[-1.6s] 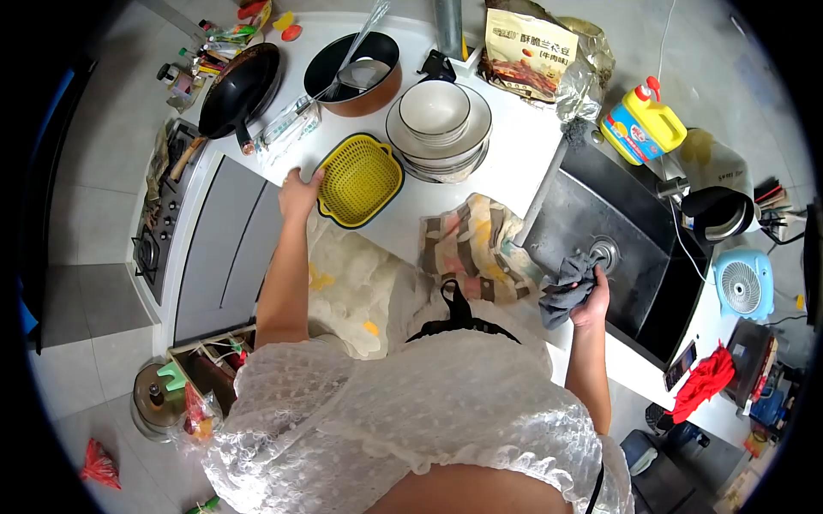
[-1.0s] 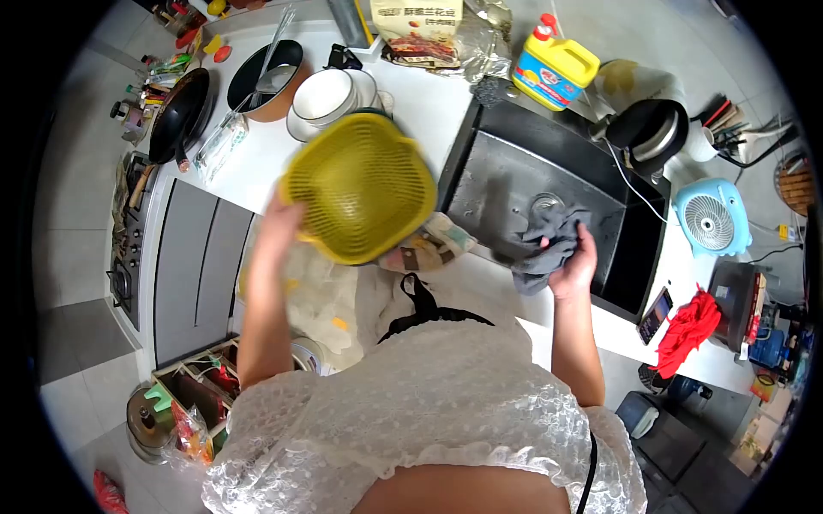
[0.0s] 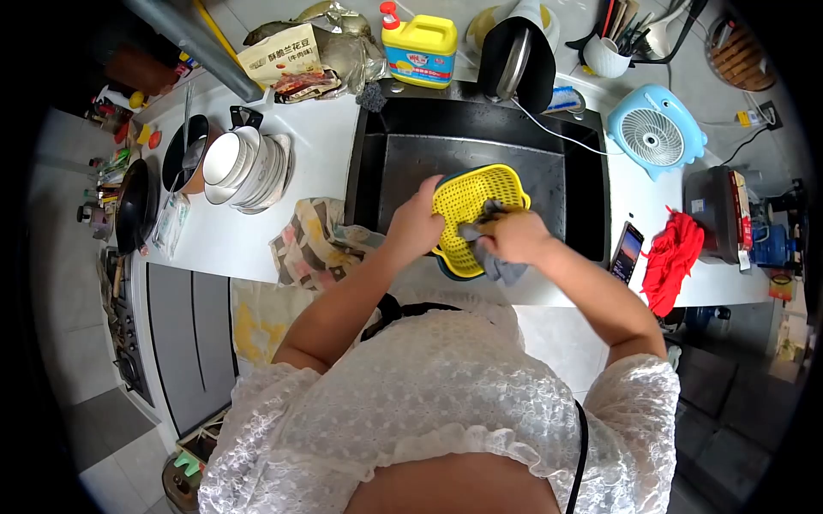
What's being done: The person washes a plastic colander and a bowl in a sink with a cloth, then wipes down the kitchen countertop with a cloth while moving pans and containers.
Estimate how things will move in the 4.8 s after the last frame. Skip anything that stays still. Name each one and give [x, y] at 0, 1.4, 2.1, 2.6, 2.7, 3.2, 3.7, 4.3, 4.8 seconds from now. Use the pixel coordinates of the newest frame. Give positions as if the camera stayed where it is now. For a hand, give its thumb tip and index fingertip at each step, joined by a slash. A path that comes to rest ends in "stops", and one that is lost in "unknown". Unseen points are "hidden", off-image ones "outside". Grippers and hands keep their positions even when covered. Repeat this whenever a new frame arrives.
yellow plastic colander: [477, 216] [392, 182] [489, 209] [487, 203] [471, 193] [475, 207] [474, 227] [462, 200] [490, 225]
dark teal plastic bowl: [450, 267] [304, 240] stops
gray dishcloth: [494, 247] [428, 217] [499, 234] [495, 234] [475, 219] [445, 229] [474, 202] [470, 236] [433, 202]
left hand: [436, 211]/[438, 176] [250, 230]/[255, 230] [259, 252]/[266, 253] [242, 236]/[233, 228] [311, 204]/[308, 189] [449, 224]/[426, 179] [442, 246]/[437, 191] [427, 224]/[437, 181] [457, 235]/[461, 200]
right hand: [484, 237]/[483, 230] [413, 220]/[415, 210] [488, 243]/[493, 235] [485, 239]/[491, 229] [468, 234]/[472, 223] [447, 263]/[444, 241] [489, 190]/[490, 178] [485, 224]/[473, 216] [440, 210]/[432, 190]

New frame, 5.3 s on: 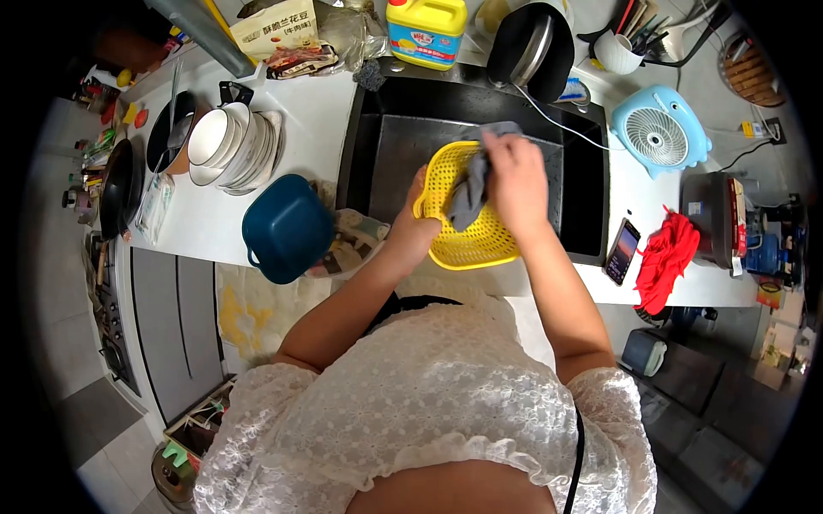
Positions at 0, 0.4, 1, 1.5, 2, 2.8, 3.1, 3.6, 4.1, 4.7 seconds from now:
yellow plastic colander: [471, 212] [452, 184] [468, 212] [473, 253] [462, 222] [460, 210] [471, 228] [461, 225] [457, 230] [459, 238]
gray dishcloth: [473, 180] [494, 189] [491, 196] [459, 223] [491, 203] [585, 202] [556, 213] [539, 205] [515, 204] [500, 199]
left hand: [444, 223]/[436, 161] [418, 216]/[405, 153] [421, 232]/[428, 178] [423, 244]/[433, 183] [407, 242]/[412, 173] [402, 241]/[400, 175] [407, 256]/[418, 176] [399, 246]/[414, 171] [402, 244]/[432, 174] [413, 244]/[441, 180]
right hand: [498, 163]/[487, 133] [530, 201]/[533, 177] [517, 158]/[505, 127] [470, 186]/[449, 155] [543, 183]/[530, 142] [641, 205]/[626, 176] [563, 190]/[562, 168] [546, 192]/[543, 173] [530, 189]/[524, 168] [517, 190]/[505, 167]

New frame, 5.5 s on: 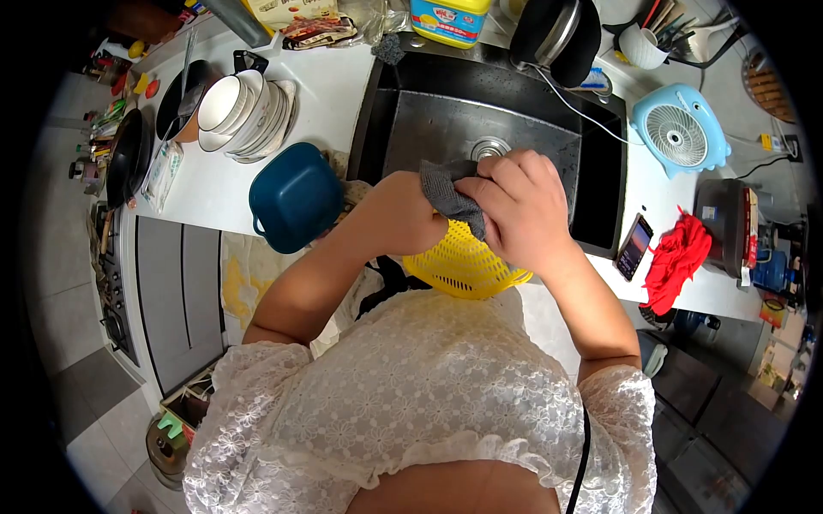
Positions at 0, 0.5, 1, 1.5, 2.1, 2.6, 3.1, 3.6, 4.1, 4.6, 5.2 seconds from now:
yellow plastic colander: [463, 254] [463, 237] [466, 237] [474, 242] [471, 241] [465, 251] [467, 245] [468, 243] [471, 242] [472, 258] [493, 232]
gray dishcloth: [453, 194] [519, 215] [527, 236] [543, 239] [529, 214] [513, 219] [528, 230] [530, 245] [536, 228] [495, 215] [528, 198]
left hand: [438, 214]/[456, 195] [423, 219]/[457, 165] [420, 220]/[453, 169] [436, 222]/[477, 174] [436, 226]/[475, 178] [442, 223]/[474, 188] [436, 229]/[473, 182] [426, 230]/[464, 181] [443, 223]/[484, 180] [452, 225]/[472, 211] [471, 236]/[472, 170]
right hand: [484, 202]/[466, 183] [534, 204]/[527, 182] [538, 232]/[537, 215] [544, 222]/[543, 209] [524, 200]/[520, 181] [515, 220]/[512, 197] [532, 234]/[531, 213] [547, 240]/[542, 221] [539, 223]/[540, 205] [508, 219]/[503, 193] [545, 193]/[543, 166]

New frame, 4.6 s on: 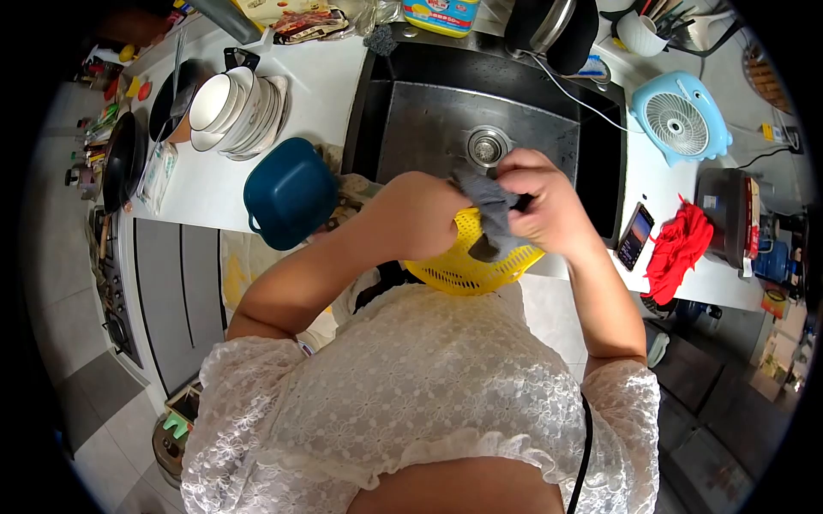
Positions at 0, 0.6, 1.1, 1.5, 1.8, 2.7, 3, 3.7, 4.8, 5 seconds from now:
yellow plastic colander: [468, 252] [489, 225] [461, 217] [466, 249] [462, 242] [463, 254] [462, 246] stops
gray dishcloth: [491, 208] [525, 190] [507, 201] [495, 203] [506, 209] [490, 209] [502, 207] [515, 208] [506, 204] [494, 200]
left hand: [447, 219]/[468, 204] [466, 230]/[467, 162] [421, 198]/[459, 151] [450, 203]/[476, 174] [440, 203]/[477, 167] [452, 207]/[468, 185] [452, 205]/[474, 174] [447, 209]/[479, 169] [444, 210]/[469, 166] [448, 207]/[467, 174]
right hand: [504, 211]/[499, 185] [542, 184]/[540, 156] [521, 165]/[517, 156] [504, 188]/[497, 164] [520, 202]/[513, 178] [495, 193]/[490, 177] [512, 199]/[505, 182] [519, 200]/[512, 186] [523, 208]/[517, 184] [506, 205]/[508, 181]

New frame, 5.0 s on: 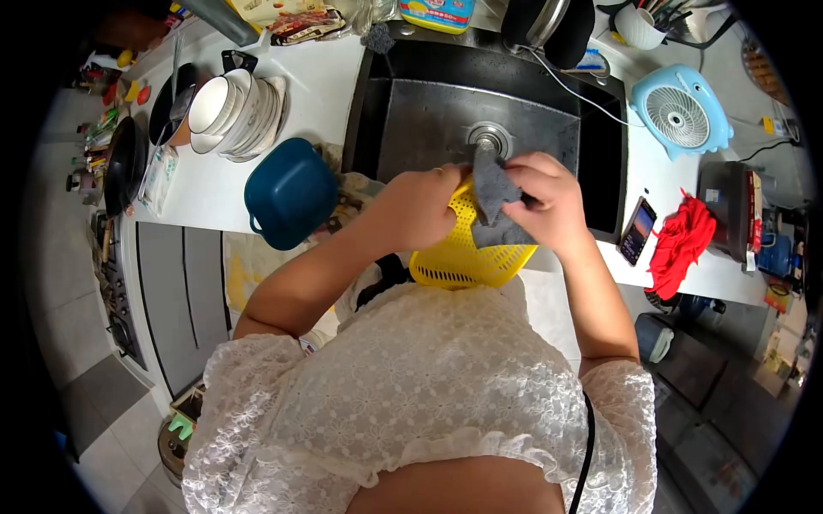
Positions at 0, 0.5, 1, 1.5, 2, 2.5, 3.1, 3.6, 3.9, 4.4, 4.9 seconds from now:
yellow plastic colander: [465, 239] [463, 244] [465, 241] [463, 213] [498, 220] [502, 221] [492, 145] [472, 127] [453, 98] [491, 139] [486, 135]
gray dishcloth: [494, 195] [488, 209] [510, 212] [556, 198] [461, 173] [447, 209] [498, 182] [580, 143] [617, 182] [540, 175] [534, 173]
left hand: [448, 204]/[466, 170] [430, 213]/[453, 169] [426, 213]/[452, 171] [434, 179]/[435, 154] [431, 128]/[459, 177] [461, 167]/[477, 156] [431, 156]/[446, 126] [419, 162]/[428, 130] [425, 155]/[425, 119] [448, 197]/[448, 153] [444, 185]/[440, 149]
right hand: [506, 200]/[507, 176] [517, 206]/[506, 188] [540, 208]/[541, 191] [589, 201]/[600, 179] [453, 187]/[457, 161] [436, 219]/[443, 190] [498, 234]/[488, 225] [637, 162]/[640, 142] [636, 182]/[615, 157] [561, 141]/[552, 135] [561, 135]/[547, 131]

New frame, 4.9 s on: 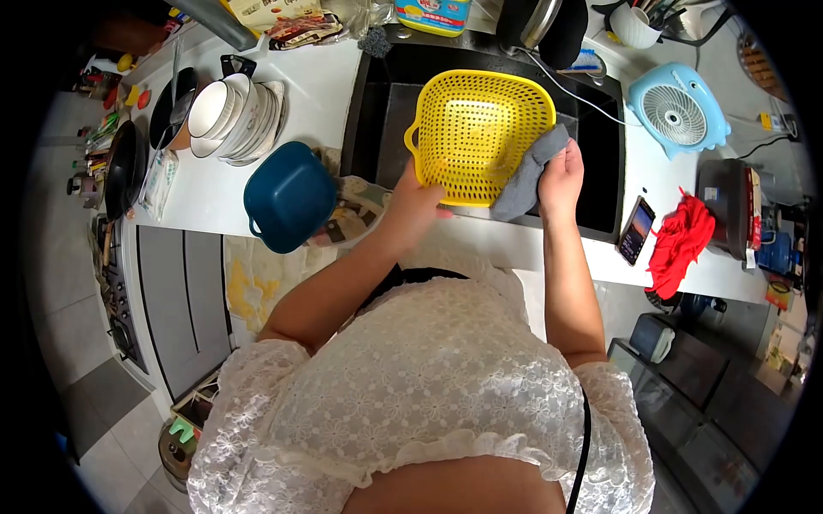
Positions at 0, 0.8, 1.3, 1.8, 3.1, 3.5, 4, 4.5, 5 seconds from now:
yellow plastic colander: [481, 136] [515, 160] [493, 181] [469, 185] [468, 184] [455, 133] [470, 181] [458, 157] [454, 157]
gray dishcloth: [530, 173] [512, 183] [502, 173] [480, 191] [538, 172] [556, 164] [485, 141] [487, 151] [515, 165]
left hand: [440, 187]/[436, 151] [468, 203]/[467, 159] [442, 182]/[458, 138] [428, 169]/[441, 144] [443, 155]/[437, 151] [410, 115]/[425, 115] [456, 145]/[466, 158] [449, 140]/[451, 148] [431, 126]/[439, 148]
right hand: [556, 134]/[542, 131] [460, 141]/[464, 146] [508, 186]/[507, 180] [483, 215]/[476, 202] [523, 183]/[524, 158] [597, 154]/[591, 135] [488, 122]/[478, 102] [471, 174]/[482, 143] [492, 124]/[481, 110]

